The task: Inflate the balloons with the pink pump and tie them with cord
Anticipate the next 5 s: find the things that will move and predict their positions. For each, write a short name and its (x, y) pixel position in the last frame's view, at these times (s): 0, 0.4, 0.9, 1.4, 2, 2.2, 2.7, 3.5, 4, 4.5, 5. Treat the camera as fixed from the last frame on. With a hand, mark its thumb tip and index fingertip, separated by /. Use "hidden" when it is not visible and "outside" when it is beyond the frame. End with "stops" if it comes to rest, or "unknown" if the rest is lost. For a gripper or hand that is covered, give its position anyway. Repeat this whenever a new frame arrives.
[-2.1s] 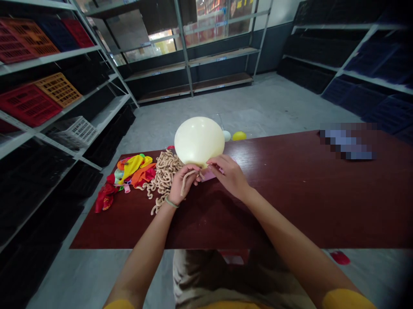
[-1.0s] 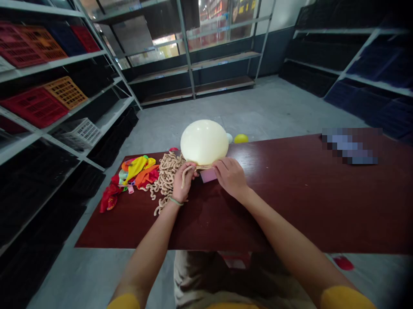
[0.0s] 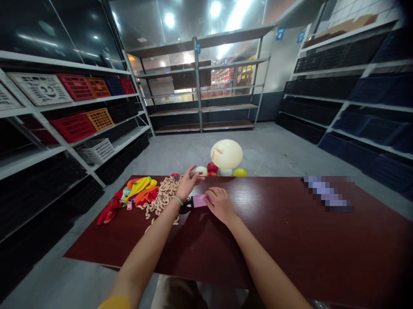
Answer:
cream balloon: (227, 154) (227, 173) hidden hidden hidden hidden hidden hidden hidden hidden hidden
pink balloon pump: (201, 201) (201, 201) (201, 201) (201, 201) (201, 201) (204, 194) (212, 190) (212, 191) (207, 196) stops
red balloon: hidden hidden hidden hidden (178, 184) (180, 188) (185, 190) (180, 187) (172, 183) (175, 182) (176, 182)
left hand: (200, 172)/(196, 165) (175, 185)/(178, 184) (149, 200)/(151, 197) (149, 198)/(149, 199) (177, 178)/(178, 182) (176, 181)/(181, 185) (185, 187)/(186, 186) (179, 185)/(181, 181) (171, 182)/(172, 179) (173, 182)/(173, 178) (177, 182)/(176, 179)
right hand: (206, 198)/(205, 195) (202, 201)/(200, 199) (194, 209)/(189, 205) (195, 208)/(191, 205) (206, 205)/(203, 192) (210, 199)/(209, 189) (216, 196)/(220, 186) (216, 198)/(219, 186) (211, 202)/(213, 190) stops

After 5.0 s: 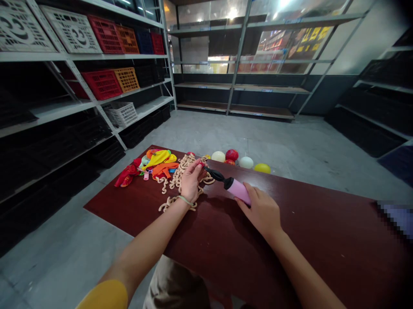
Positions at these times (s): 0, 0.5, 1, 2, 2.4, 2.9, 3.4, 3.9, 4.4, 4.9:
pink balloon pump: (239, 191) (238, 190) (236, 190) (233, 191) (232, 191) (229, 191) (237, 189) (235, 190) (233, 191) (232, 194)
red balloon: (200, 164) (200, 166) (198, 166) (195, 168) (194, 169) (189, 169) (199, 160) (197, 167) (194, 164) (191, 165)
left hand: (202, 165)/(200, 160) (206, 167)/(198, 157) (206, 167)/(198, 166) (199, 165)/(211, 168) (205, 167)/(209, 171) (196, 165)/(205, 169) (212, 159)/(214, 162) (212, 166)/(212, 167) (211, 165)/(211, 169) (199, 162)/(205, 168)
right hand: (238, 197)/(244, 184) (238, 196)/(244, 184) (236, 197)/(242, 184) (232, 198)/(239, 184) (231, 198)/(238, 184) (228, 199)/(234, 182) (235, 198)/(240, 183) (234, 197)/(239, 183) (231, 199)/(236, 185) (229, 202)/(235, 187)

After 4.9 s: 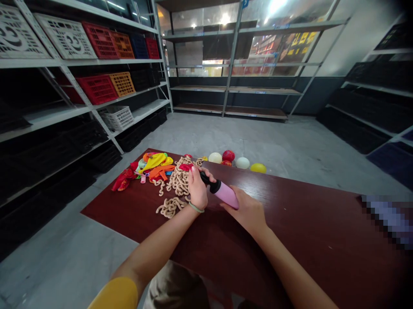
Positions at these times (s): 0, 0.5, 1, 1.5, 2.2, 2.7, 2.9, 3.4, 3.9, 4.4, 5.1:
red balloon: (186, 167) (153, 153) (180, 157) (161, 154) (158, 152) (177, 157) (176, 156) (159, 152) (157, 151) (175, 153) (173, 155)
left hand: (193, 164)/(200, 170) (166, 156)/(172, 160) (193, 162)/(197, 169) (180, 158)/(183, 165) (179, 159)/(181, 163) (200, 166)/(204, 173) (198, 164)/(201, 172) (183, 160)/(186, 166) (182, 159)/(185, 164) (201, 166)/(204, 173) (200, 168)/(203, 174)
right hand: (224, 202)/(230, 187) (235, 200)/(240, 191) (227, 202)/(232, 195) (231, 204)/(237, 196) (231, 202)/(237, 195) (224, 202)/(230, 195) stops

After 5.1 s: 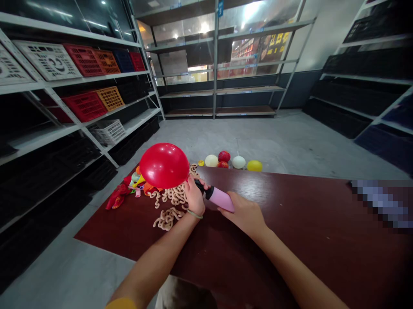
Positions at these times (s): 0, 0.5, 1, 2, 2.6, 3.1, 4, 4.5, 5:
red balloon: (165, 166) (147, 171) (160, 167) (146, 172) (159, 170) (156, 170) (158, 168) (146, 166) (160, 163)
left hand: (193, 175)/(197, 181) (176, 169)/(179, 174) (188, 172)/(192, 177) (175, 170)/(179, 174) (188, 172)/(191, 177) (185, 172)/(188, 176) (188, 173)/(193, 179) (177, 171)/(180, 175) (188, 176)/(192, 181)

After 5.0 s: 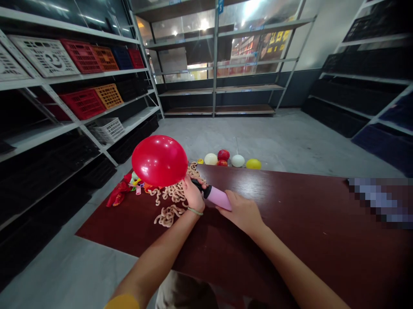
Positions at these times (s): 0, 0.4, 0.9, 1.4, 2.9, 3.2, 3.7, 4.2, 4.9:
pink balloon pump: (218, 197) (218, 195) (224, 193) (222, 199) (227, 206) stops
red balloon: (160, 160) (153, 171) (153, 162) (146, 150) (221, 172) (225, 167) (233, 165) (215, 165) (204, 164)
left hand: (188, 173)/(192, 178) (186, 168)/(189, 174) (176, 166)/(181, 171) (178, 161)/(181, 168) (208, 188)/(206, 194) (207, 183)/(207, 192) (208, 183)/(209, 189) (194, 175)/(194, 178) (185, 172)/(187, 173)
right hand: (220, 206)/(225, 198) (220, 205)/(225, 196) (226, 203)/(232, 195) (225, 207)/(227, 193) (212, 190)/(201, 176) (218, 185)/(206, 172) (225, 184)/(212, 170) (208, 185)/(195, 174) (187, 200)/(187, 202)

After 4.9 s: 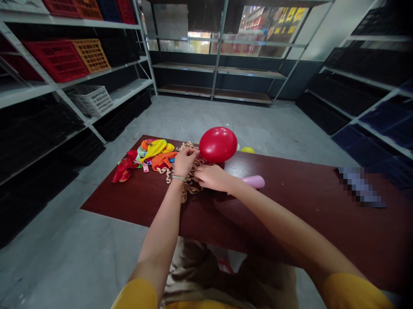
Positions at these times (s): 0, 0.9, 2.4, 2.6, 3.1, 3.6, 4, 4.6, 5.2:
red balloon: (218, 144) (241, 159) (215, 128) (211, 129) (216, 140) (221, 143) (226, 147) (225, 149) (236, 153)
beige cord: hidden (225, 128) (211, 153) (210, 154) (213, 152) (220, 153) (226, 154) (226, 156) (220, 156)
left hand: (198, 151)/(198, 153) (218, 160)/(218, 162) (208, 154)/(207, 156) (208, 154)/(206, 156) (203, 149)/(201, 154) unknown
right hand: (201, 179)/(200, 181) (233, 97)/(229, 105) (217, 150)/(217, 151) (215, 150)/(215, 152) (224, 147)/(221, 151) (226, 145)/(225, 148) (232, 142)/(230, 146) (232, 146)/(233, 143) (227, 149)/(222, 147)

